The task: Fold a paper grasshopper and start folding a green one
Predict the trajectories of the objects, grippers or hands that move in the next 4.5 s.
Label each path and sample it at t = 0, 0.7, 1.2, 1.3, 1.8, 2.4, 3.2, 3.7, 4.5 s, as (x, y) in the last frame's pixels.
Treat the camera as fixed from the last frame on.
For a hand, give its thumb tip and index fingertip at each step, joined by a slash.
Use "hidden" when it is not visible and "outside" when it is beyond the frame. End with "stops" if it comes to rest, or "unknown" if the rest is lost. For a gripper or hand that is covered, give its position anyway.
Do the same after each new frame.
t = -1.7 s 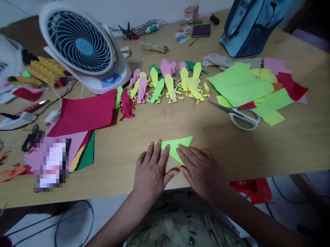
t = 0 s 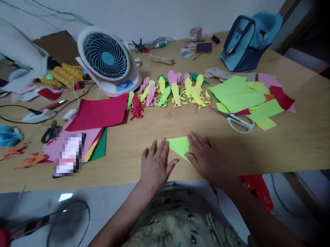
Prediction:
lime green paper folded into a triangle: (180, 147) (179, 148) (180, 150) (181, 150) (181, 154) (182, 149) (172, 128) (169, 131) (162, 124)
left hand: (176, 159)/(169, 143) (176, 160)/(169, 144) (174, 158)/(168, 143) (174, 158)/(167, 143) (170, 156)/(165, 141) (174, 153)/(171, 150) (170, 126)/(166, 131) (171, 127)/(167, 132) (160, 116)/(161, 120)
right hand: (188, 153)/(188, 138) (179, 161)/(179, 144) (190, 174)/(181, 158) (190, 176)/(180, 160) (191, 185)/(181, 168) (195, 169)/(185, 162) (171, 124)/(181, 129) (170, 130)/(178, 132) (164, 131)/(167, 134)

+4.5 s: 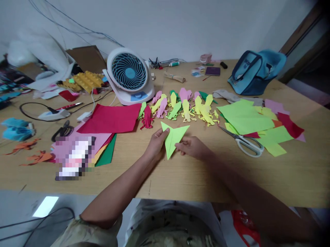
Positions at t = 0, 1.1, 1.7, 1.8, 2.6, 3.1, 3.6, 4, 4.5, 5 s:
lime green paper folded into a triangle: (173, 137) (174, 130) (172, 131) (172, 130) (170, 135) (172, 136) (174, 137) (179, 137) (185, 139) (185, 142)
left hand: (174, 129)/(172, 133) (179, 137)/(175, 138) (156, 120)/(160, 129) (154, 119)/(162, 125) (163, 124)/(167, 125) (166, 127)/(173, 129) (168, 128)/(175, 132) (171, 129)/(178, 131) (173, 132)/(183, 133) (179, 139)/(180, 132)
right hand: (175, 144)/(177, 148) (173, 151)/(177, 154) (178, 143)/(182, 151) (181, 141)/(185, 150) (182, 142)/(181, 131) (182, 146)/(180, 135) (184, 148)/(181, 137) (188, 138)/(190, 124) (187, 138)/(183, 134) (185, 139)/(184, 133)

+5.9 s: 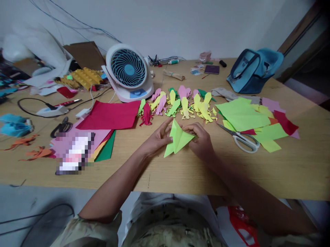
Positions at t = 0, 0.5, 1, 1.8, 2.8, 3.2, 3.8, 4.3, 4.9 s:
lime green paper folded into a triangle: (177, 139) (172, 140) (171, 141) (172, 140) (175, 138) (169, 148) (171, 149) (170, 152) (170, 145)
left hand: (176, 139)/(175, 118) (181, 140)/(177, 128) (177, 137)/(176, 126) (180, 138)/(179, 138) (175, 143)/(175, 129) (167, 149)/(177, 140) (171, 143)/(174, 144) (171, 145)/(174, 146) (164, 146)/(166, 153)
right hand: (189, 138)/(183, 132) (183, 143)/(177, 132) (184, 142)/(178, 134) (178, 140)/(180, 129) (182, 141)/(180, 131) (178, 145)/(175, 144) (177, 152)/(177, 146) (177, 158)/(176, 151) (181, 151)/(179, 151)

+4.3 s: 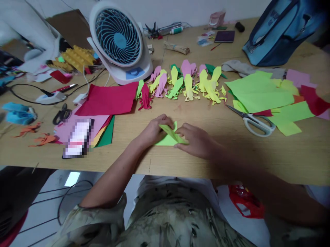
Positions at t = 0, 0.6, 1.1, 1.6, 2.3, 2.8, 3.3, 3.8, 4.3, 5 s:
lime green paper folded into a triangle: (171, 137) (170, 129) (171, 129) (172, 127) (173, 130) (178, 139) (185, 143) (185, 143) (185, 149) (184, 150)
left hand: (171, 129)/(174, 130) (163, 130)/(166, 138) (173, 133)/(172, 134) (174, 135)/(174, 134) (173, 140)/(169, 141) (190, 160)/(180, 142) (181, 152)/(186, 140) (185, 172)/(190, 144) (185, 186)/(190, 153) (189, 195)/(196, 157)
right hand: (178, 143)/(177, 136) (182, 136)/(180, 136) (186, 139)/(176, 140) (189, 138)/(182, 141) (188, 136)/(186, 139) (198, 130)/(189, 127) (197, 147)/(191, 140) (190, 153)/(185, 139) (195, 160)/(195, 139) (204, 153)/(204, 135)

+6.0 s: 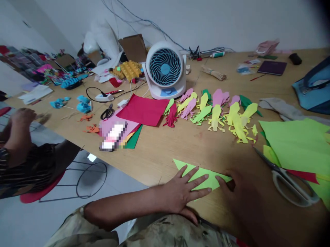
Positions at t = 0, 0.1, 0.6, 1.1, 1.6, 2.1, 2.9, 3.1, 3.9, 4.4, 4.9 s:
lime green paper folded into a triangle: (202, 179) (201, 177) (198, 171) (199, 173) stops
left hand: (198, 227)/(212, 191) (196, 223)/(210, 189) (192, 211)/(208, 187) (195, 210)/(207, 182) (195, 181)/(195, 179) (188, 176)/(197, 172) (192, 168)/(197, 166) (192, 168)/(198, 166) (195, 168)/(193, 168) (195, 169)/(196, 169) (194, 169)/(196, 169)
right hand: (218, 177)/(223, 176) (219, 176)/(223, 176) (223, 171)/(223, 173) (215, 173)/(219, 172) (216, 173)/(220, 174) (213, 171)/(216, 174) (209, 166)/(209, 166) (208, 166)/(209, 166) (204, 167)/(208, 162) (207, 168)/(206, 166) (213, 178)/(201, 172)

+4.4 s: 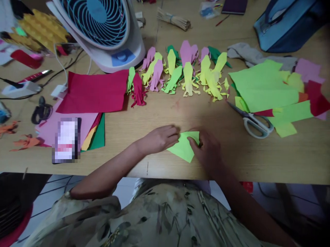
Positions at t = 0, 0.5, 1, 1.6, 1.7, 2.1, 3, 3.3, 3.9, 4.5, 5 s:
left hand: (178, 143)/(180, 142) (178, 144)/(180, 142) (177, 143)/(181, 140) (176, 142)/(186, 137) (177, 142)/(186, 137) (177, 142)/(186, 137) (177, 142)/(186, 137) (177, 143)/(184, 137) (177, 145)/(182, 137) (179, 148)/(184, 138) (180, 151)/(185, 141)
right hand: (190, 137)/(188, 136) (197, 145)/(185, 143) (194, 151)/(186, 150) (194, 153)/(187, 150) (194, 153)/(187, 150) (195, 153)/(187, 149) (196, 155)/(186, 149) (197, 154)/(186, 149) (197, 154)/(186, 149) (196, 154)/(185, 150) (198, 156)/(188, 150)

